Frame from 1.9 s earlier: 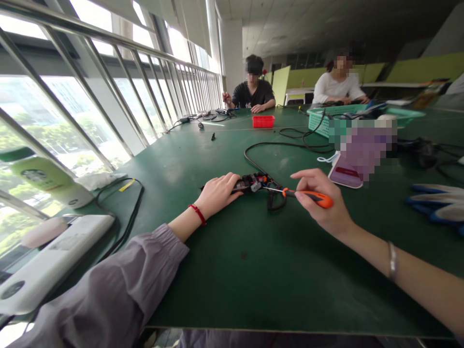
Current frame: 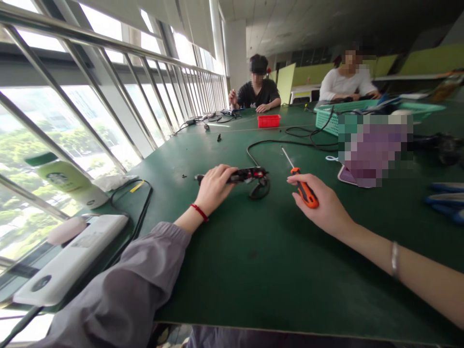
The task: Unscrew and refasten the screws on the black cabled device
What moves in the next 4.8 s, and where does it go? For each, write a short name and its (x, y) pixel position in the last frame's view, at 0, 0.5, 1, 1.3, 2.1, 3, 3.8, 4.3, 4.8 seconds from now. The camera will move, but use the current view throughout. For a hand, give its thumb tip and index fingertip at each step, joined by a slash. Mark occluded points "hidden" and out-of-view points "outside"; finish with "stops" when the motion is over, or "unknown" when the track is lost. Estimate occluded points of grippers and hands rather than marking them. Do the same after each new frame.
black cabled device: (239, 175) (251, 184) (252, 184) (252, 184) (252, 187) (257, 189) (260, 191) (262, 192) (265, 192)
orange and black screwdriver: (302, 188) (295, 191) (294, 192) (294, 194) (289, 197) (288, 199) stops
left hand: (234, 181)/(236, 171) (220, 173)/(221, 168) (178, 181)/(187, 177) (192, 178)/(196, 178) (227, 168)/(231, 169) (254, 191)/(258, 189) (269, 190)/(276, 192) (266, 192)/(266, 193) (267, 195)/(267, 196)
right hand: (296, 196)/(289, 182) (291, 203)/(282, 187) (293, 204)/(281, 188) (292, 205)/(280, 188) (284, 210)/(275, 193) (285, 212)/(273, 196) stops

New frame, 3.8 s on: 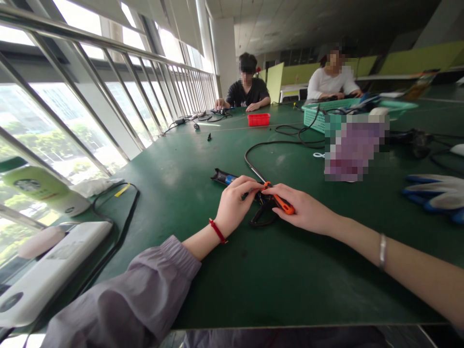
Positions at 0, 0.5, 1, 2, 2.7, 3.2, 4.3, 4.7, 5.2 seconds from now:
black cabled device: (250, 190) (252, 191) (255, 191) (240, 177) stops
orange and black screwdriver: (277, 198) (277, 199) (277, 200) (287, 184) (290, 190) (290, 191) (288, 190) (287, 190) (285, 198)
left hand: (258, 190)/(265, 191) (256, 191)/(256, 192) (257, 194)/(257, 195) (244, 185)/(239, 171) (244, 188)/(235, 174) stops
right hand: (275, 211)/(261, 195) (276, 211)/(261, 196) (276, 211)/(261, 196) (284, 192)/(282, 184) (286, 192)/(284, 190) (288, 186)/(283, 187) (288, 197)/(287, 178) (285, 196)/(287, 179) (280, 201)/(285, 181)

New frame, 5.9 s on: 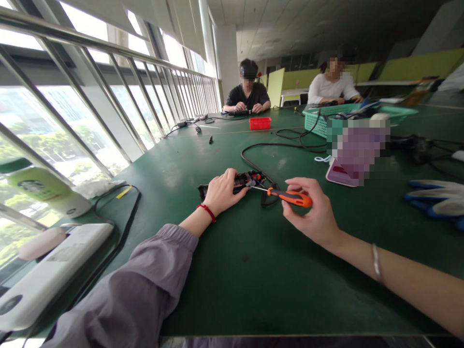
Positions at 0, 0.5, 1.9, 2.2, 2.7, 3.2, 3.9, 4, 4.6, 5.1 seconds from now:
orange and black screwdriver: (289, 196) (288, 203) (287, 202) (279, 201) (239, 242) (260, 243) (304, 182) (303, 183) (301, 185) (300, 186)
right hand: (283, 203)/(286, 185) (281, 203)/(281, 189) (279, 205)/(279, 191) (282, 210)/(278, 188) (266, 233)/(239, 231) (259, 247)/(255, 252) (305, 176)/(299, 183) (302, 177)/(297, 184) (299, 178)/(294, 186) (297, 182)/(294, 187)

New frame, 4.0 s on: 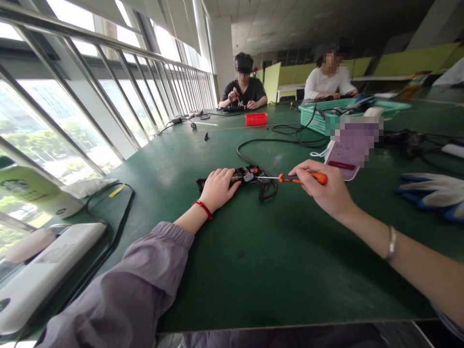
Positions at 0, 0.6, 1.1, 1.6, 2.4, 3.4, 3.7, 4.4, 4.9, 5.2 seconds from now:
orange and black screwdriver: (298, 178) (296, 180) (295, 181) (294, 180) (293, 177) (293, 183) (292, 185) (293, 185) (291, 188) (291, 177)
right hand: (297, 172)/(292, 179) (294, 173)/(290, 181) (292, 177)/(289, 183) (290, 178)/(289, 177) (295, 173)/(293, 171) (289, 177)/(288, 174) (286, 181)/(291, 167) (286, 181)/(292, 167) (283, 186)/(288, 171) (285, 186)/(296, 163)

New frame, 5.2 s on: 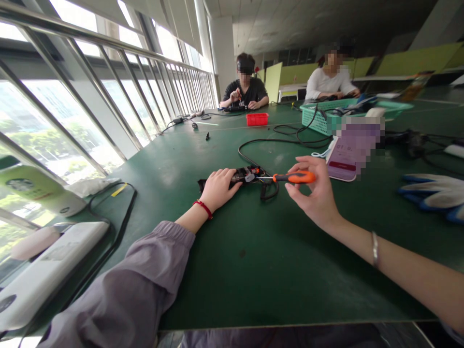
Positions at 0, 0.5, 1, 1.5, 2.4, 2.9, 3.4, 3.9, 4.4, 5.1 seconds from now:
black cabled device: (241, 175) (240, 175) (215, 173) (148, 168) (217, 172) (243, 178) stops
orange and black screwdriver: (291, 178) (290, 192) (274, 211) (273, 213) (283, 188) (279, 190) stops
left hand: (240, 183)/(236, 174) (240, 183)/(236, 174) (216, 179)/(211, 174) (154, 171)/(141, 167) (217, 177)/(217, 166) (202, 171)/(204, 166) (167, 186)/(178, 185) (179, 191)/(183, 194) (211, 196)/(216, 200) (236, 197)/(240, 196)
right hand: (286, 187)/(297, 164) (283, 192)/(285, 171) (269, 222)/(260, 216) (269, 225)/(259, 219) (278, 197)/(269, 184) (274, 201)/(267, 186) (273, 204)/(266, 187) stops

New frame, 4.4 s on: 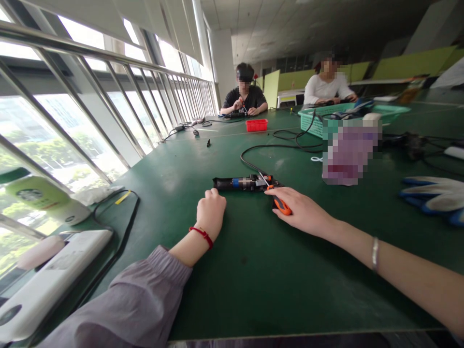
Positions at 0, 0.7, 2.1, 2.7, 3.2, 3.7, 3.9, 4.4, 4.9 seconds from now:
orange and black screwdriver: (278, 200) (277, 198) (278, 194) (278, 197) (280, 197) (290, 198) (288, 200) (288, 201) (288, 186)
left hand: (213, 202)/(218, 206) (237, 203)/(242, 202) (247, 182)/(249, 184) (243, 206)/(248, 205) (244, 204)/(245, 206) (233, 190)/(235, 191) (244, 190)/(244, 191) (247, 190)/(248, 192) (247, 193)/(247, 195)
right hand: (276, 211)/(265, 195) (275, 207)/(263, 193) (272, 203)/(268, 192) (274, 206)/(266, 194) (271, 200)/(267, 190) (282, 194)/(272, 199) (279, 199)/(270, 203) (278, 200)/(270, 202) (288, 192)/(288, 184)

